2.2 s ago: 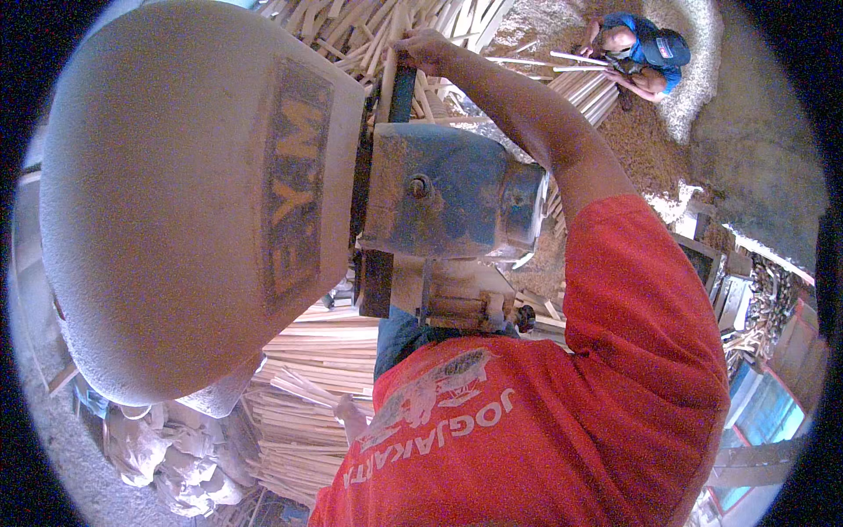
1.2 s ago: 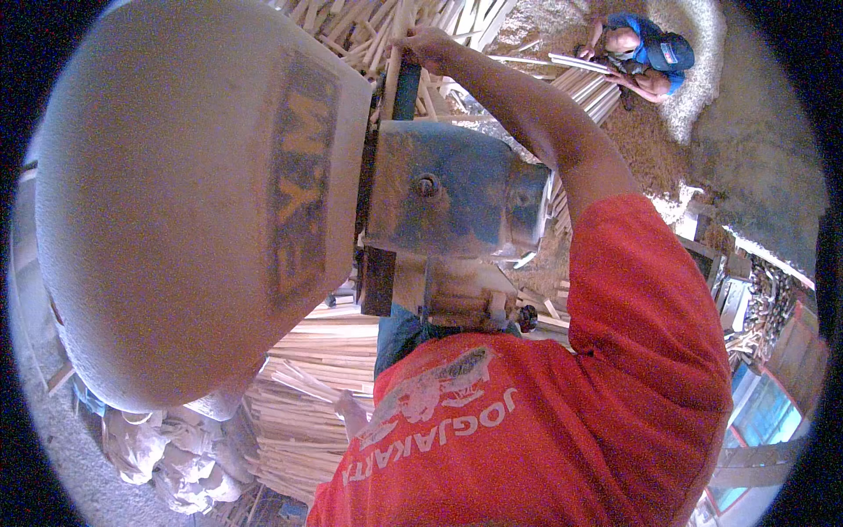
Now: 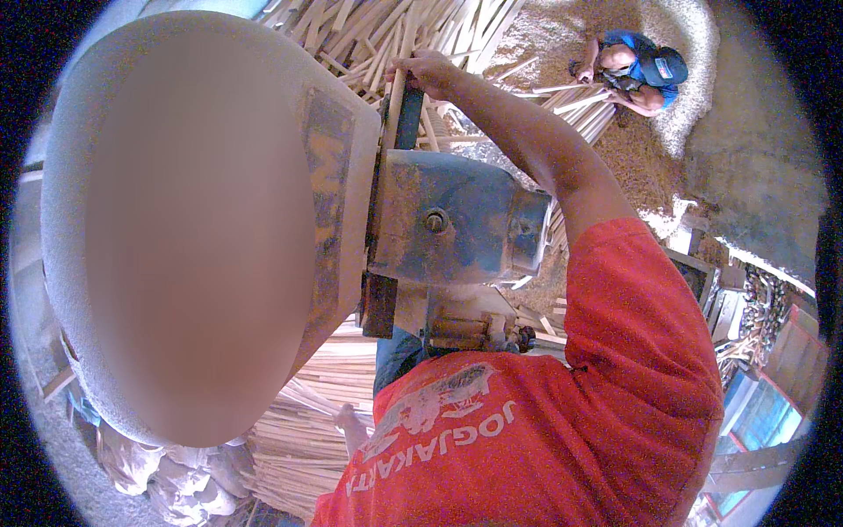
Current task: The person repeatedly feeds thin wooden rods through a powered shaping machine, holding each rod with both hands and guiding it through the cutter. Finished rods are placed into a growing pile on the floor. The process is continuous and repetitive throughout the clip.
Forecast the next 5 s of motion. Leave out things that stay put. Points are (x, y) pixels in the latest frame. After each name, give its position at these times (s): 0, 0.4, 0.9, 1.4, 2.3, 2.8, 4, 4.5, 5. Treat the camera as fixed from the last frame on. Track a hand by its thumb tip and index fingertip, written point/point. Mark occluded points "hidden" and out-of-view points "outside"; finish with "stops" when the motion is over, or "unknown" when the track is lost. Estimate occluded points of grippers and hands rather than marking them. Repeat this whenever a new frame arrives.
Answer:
thin wooden rod: (394, 108) (394, 106) (396, 104) (396, 101) (455, 38) outside (593, 128) (552, 125) hidden
bunch of wooden rods: (314, 402) (315, 402) (315, 400) (315, 400) (319, 398) (315, 371) (311, 352) (311, 355) (311, 365)
left hand: (348, 403)/(347, 405) (347, 401)/(345, 403) (351, 401)/(348, 404) (349, 401)/(343, 403) (352, 389)/(347, 392) (349, 346)/(344, 348) (345, 349)/(341, 352) (345, 359)/(341, 361) (342, 373)/(339, 375)
right hand: (391, 62)/(391, 68) (391, 59)/(391, 66) (391, 56)/(390, 63) (393, 50)/(390, 60) outside unknown

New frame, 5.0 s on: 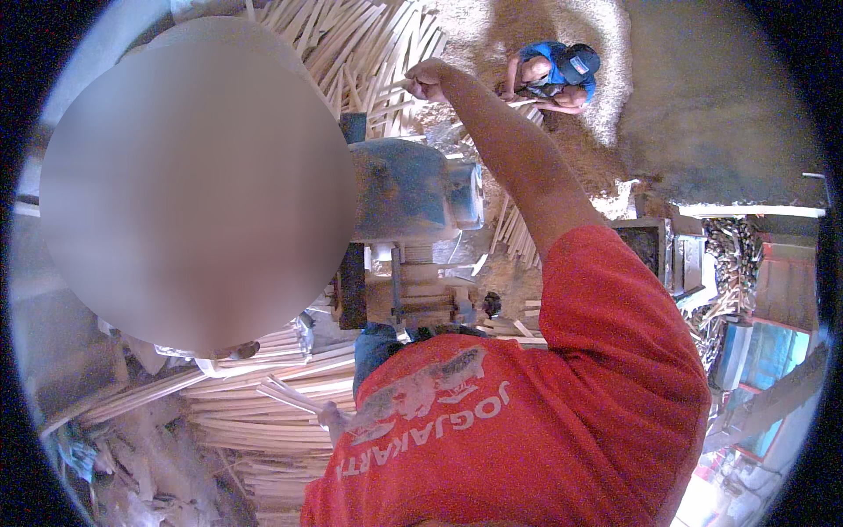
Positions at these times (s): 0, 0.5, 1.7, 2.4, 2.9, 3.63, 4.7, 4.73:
bunch of wooden rods: (298, 399) (293, 409) (285, 474) (320, 513) (311, 506) (292, 499) (263, 492) (265, 492)
thin wooden rod: hidden hidden hidden (372, 346) (412, 287) (411, 287) (374, 341) (374, 344)
left hand: (330, 403)/(327, 406) (326, 409)/(326, 416) (279, 460)/(268, 449) (309, 500)/(310, 497) (303, 494)/(301, 494) (282, 482)/(282, 483) (265, 471)/(255, 472) (267, 471)/(257, 472)
right hand: (405, 68)/(404, 74) (406, 68)/(417, 61) (351, 431)/(335, 411) (399, 370)/(405, 361) (441, 337)/(449, 340) (454, 340)/(456, 333) (378, 395)/(382, 395) (375, 394)/(379, 395)

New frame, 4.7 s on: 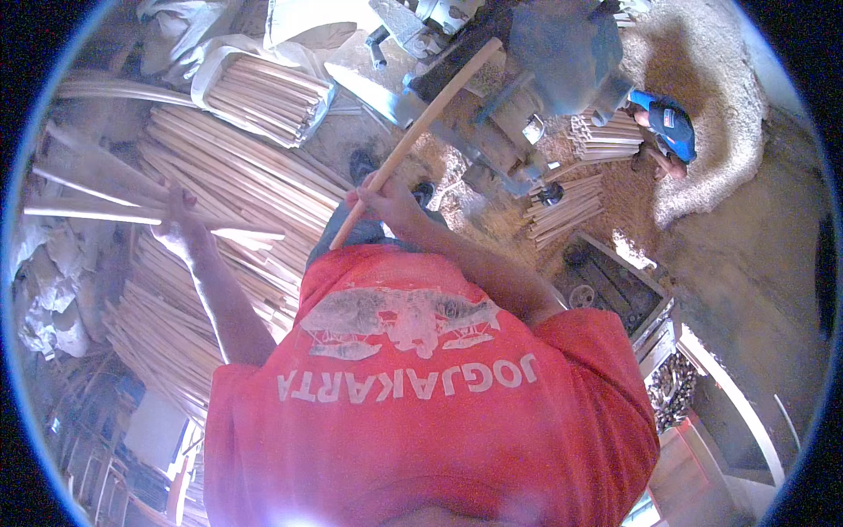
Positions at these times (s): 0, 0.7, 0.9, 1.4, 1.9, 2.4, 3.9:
bunch of wooden rods: (151, 211) (278, 165) (291, 158) (322, 160) (327, 159) (331, 146) (235, 135)
thin wooden rod: (408, 140) (393, 124) (396, 121) (403, 120) (396, 127) (393, 130) (402, 119)
left hand: (177, 184)/(164, 182) (305, 210)/(304, 208) (317, 212)/(312, 204) (340, 222)/(329, 203) (349, 211)/(338, 197) (354, 191)/(343, 181) (282, 166)/(270, 168)
right hand: (361, 190)/(364, 195) (356, 144)/(354, 154) (361, 145)/(367, 144) (414, 104)/(448, 83) (399, 102)/(450, 71) (403, 82)/(455, 56) (408, 75)/(472, 44)

